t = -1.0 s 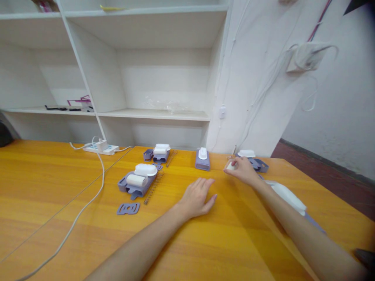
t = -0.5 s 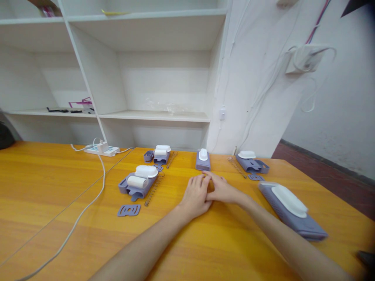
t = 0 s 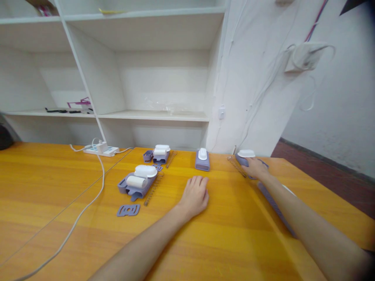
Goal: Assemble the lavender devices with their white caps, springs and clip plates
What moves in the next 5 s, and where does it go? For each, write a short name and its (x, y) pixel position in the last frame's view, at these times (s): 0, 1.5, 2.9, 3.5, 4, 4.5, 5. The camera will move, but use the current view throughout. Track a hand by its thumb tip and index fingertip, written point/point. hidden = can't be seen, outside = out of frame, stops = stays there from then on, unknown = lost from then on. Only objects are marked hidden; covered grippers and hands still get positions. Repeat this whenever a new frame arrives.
white oval cap: (247, 153) (243, 155) (243, 158) (203, 175) (190, 193) stops
left hand: (206, 192)/(209, 182) (207, 192)/(209, 180) (201, 189)/(204, 179) (201, 189)/(203, 176) (222, 216)/(222, 198) (216, 195)/(222, 189) (217, 198)/(218, 183)
right hand: (242, 165)/(244, 160) (239, 159)/(244, 156) (243, 162)/(246, 161) (209, 179)/(208, 178) unknown

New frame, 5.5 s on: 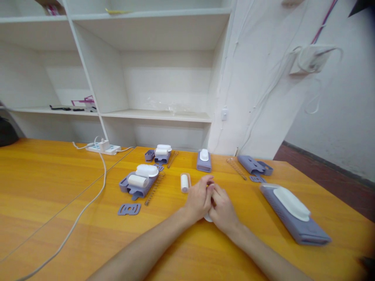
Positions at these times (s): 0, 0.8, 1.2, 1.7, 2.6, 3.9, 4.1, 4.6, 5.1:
white cylindrical roller: (184, 183) (184, 183) (184, 183) (184, 183) (184, 183) (172, 180) stops
clear plastic roller cover: (188, 183) (188, 183) (188, 183) (188, 183) (188, 183) (174, 181) stops
white oval cap: (208, 217) (216, 212) (196, 189) (201, 194) (211, 203) (183, 179) (183, 179) hidden hidden
lavender device body with keyhole slots: (250, 165) (246, 162) (246, 163) (247, 164) (245, 153) (214, 187) stops
left hand: (210, 187)/(213, 180) (229, 220)/(216, 207) (223, 207)/(218, 204) (222, 205)/(216, 203) (222, 208)/(212, 199) (200, 189)/(202, 181) (200, 183)/(200, 184) (198, 179)/(193, 181) (199, 180)/(194, 182)
right hand: (208, 196)/(204, 192) (248, 167)/(250, 166) (250, 168)/(254, 165) (249, 169)/(257, 165) (245, 159)/(252, 154) (216, 197)/(220, 184) (213, 200)/(217, 185) (218, 200)/(220, 186) (218, 201)/(221, 191)

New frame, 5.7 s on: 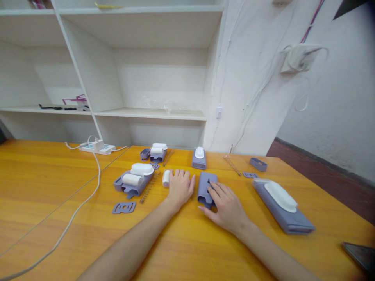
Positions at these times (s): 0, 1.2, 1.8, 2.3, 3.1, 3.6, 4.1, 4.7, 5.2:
white cylindrical roller: (166, 179) (166, 179) (166, 179) (165, 178) hidden hidden (178, 165) (206, 190) (206, 190)
clear plastic roller cover: (169, 178) (169, 178) (169, 178) hidden hidden hidden (180, 165) (207, 191) (208, 191)
lavender device body with keyhole slots: (207, 188) (211, 184) (207, 185) (209, 185) (200, 185) (199, 181) stops
left hand: (194, 177)/(190, 179) (209, 197)/(208, 183) (194, 179)/(196, 176) (185, 172)/(184, 169) (176, 171)/(178, 168) (175, 170)/(178, 165) (176, 161)/(178, 159) (211, 178)/(212, 177) (207, 177)/(210, 181)
right hand: (204, 206)/(207, 189) (210, 196)/(209, 183) (213, 202)/(207, 189) (214, 202)/(206, 189) (206, 207)/(198, 189) (205, 206)/(196, 187) (205, 206)/(197, 186) (211, 194)/(209, 179) (212, 199)/(213, 181)

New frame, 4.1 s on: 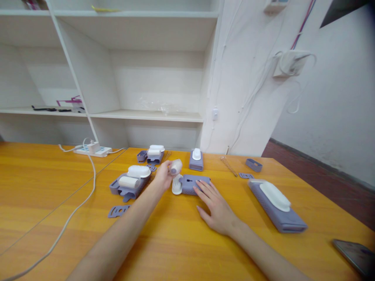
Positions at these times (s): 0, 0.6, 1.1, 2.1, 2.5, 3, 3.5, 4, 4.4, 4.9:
white cylindrical roller: (175, 167) (203, 191) (202, 191) (201, 183) (207, 182) (215, 185) (214, 185) (215, 181) (212, 183) (212, 182)
clear plastic roller cover: (177, 166) (204, 192) (204, 192) (220, 180) (229, 185) stops
left hand: (173, 162)/(175, 161) (208, 179)/(209, 178) (204, 178)/(206, 182) (205, 182)/(200, 175) (213, 188)/(208, 174) (208, 202)/(209, 180) (200, 198)/(197, 178) (198, 196)/(195, 175) stops
right hand: (202, 207)/(194, 188) (208, 195)/(205, 181) (208, 200)/(209, 183) (221, 183)/(226, 183) (215, 188)/(218, 178) (217, 184)/(219, 173) (214, 186)/(214, 174) (215, 180)/(215, 171) (213, 180)/(211, 173) (212, 180)/(210, 174)

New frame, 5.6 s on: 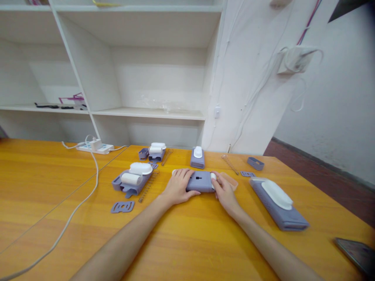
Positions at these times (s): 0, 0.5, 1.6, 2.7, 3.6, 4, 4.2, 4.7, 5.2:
clear plastic roller cover: (231, 182) (231, 182) (231, 182) (231, 182) (231, 182) (223, 179) (224, 179) (228, 179) (220, 176)
right hand: (214, 178)/(211, 172) (213, 178)/(210, 173) (207, 195)/(209, 178) (207, 195)/(208, 180) (207, 194)/(210, 174) (220, 182)/(217, 189) (222, 181)/(218, 184) (227, 180)/(235, 169) (221, 183)/(226, 174)

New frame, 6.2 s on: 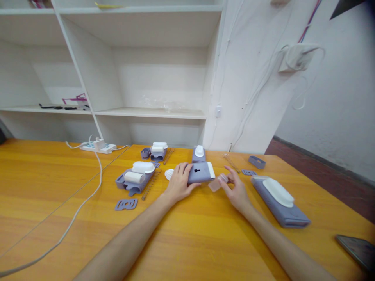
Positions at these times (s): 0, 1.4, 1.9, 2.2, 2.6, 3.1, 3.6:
white cylindrical roller: (211, 170) (218, 180) (219, 179) (226, 178) (223, 179) (220, 180) (219, 179)
clear plastic roller cover: (217, 183) (219, 180) (221, 179) (228, 178) (224, 179) stops
white oval cap: (169, 174) (169, 174) (169, 174) (176, 175) (183, 175) (200, 174) (202, 175)
lavender device body with keyhole slots: (199, 173) (203, 180) (204, 179) (209, 177) (206, 178) (206, 183) (206, 183)
left hand: (200, 184)/(195, 166) (202, 192)/(201, 172) (204, 194)/(201, 170) (198, 182)/(193, 168) (187, 176)/(183, 170) (196, 180)/(201, 171) (198, 181)/(203, 173)
right hand: (221, 179)/(224, 167) (209, 181)/(215, 168) (211, 179)/(217, 169) (220, 175)/(228, 169) (215, 177)/(219, 174) (211, 178)/(215, 177) (211, 179)/(217, 176)

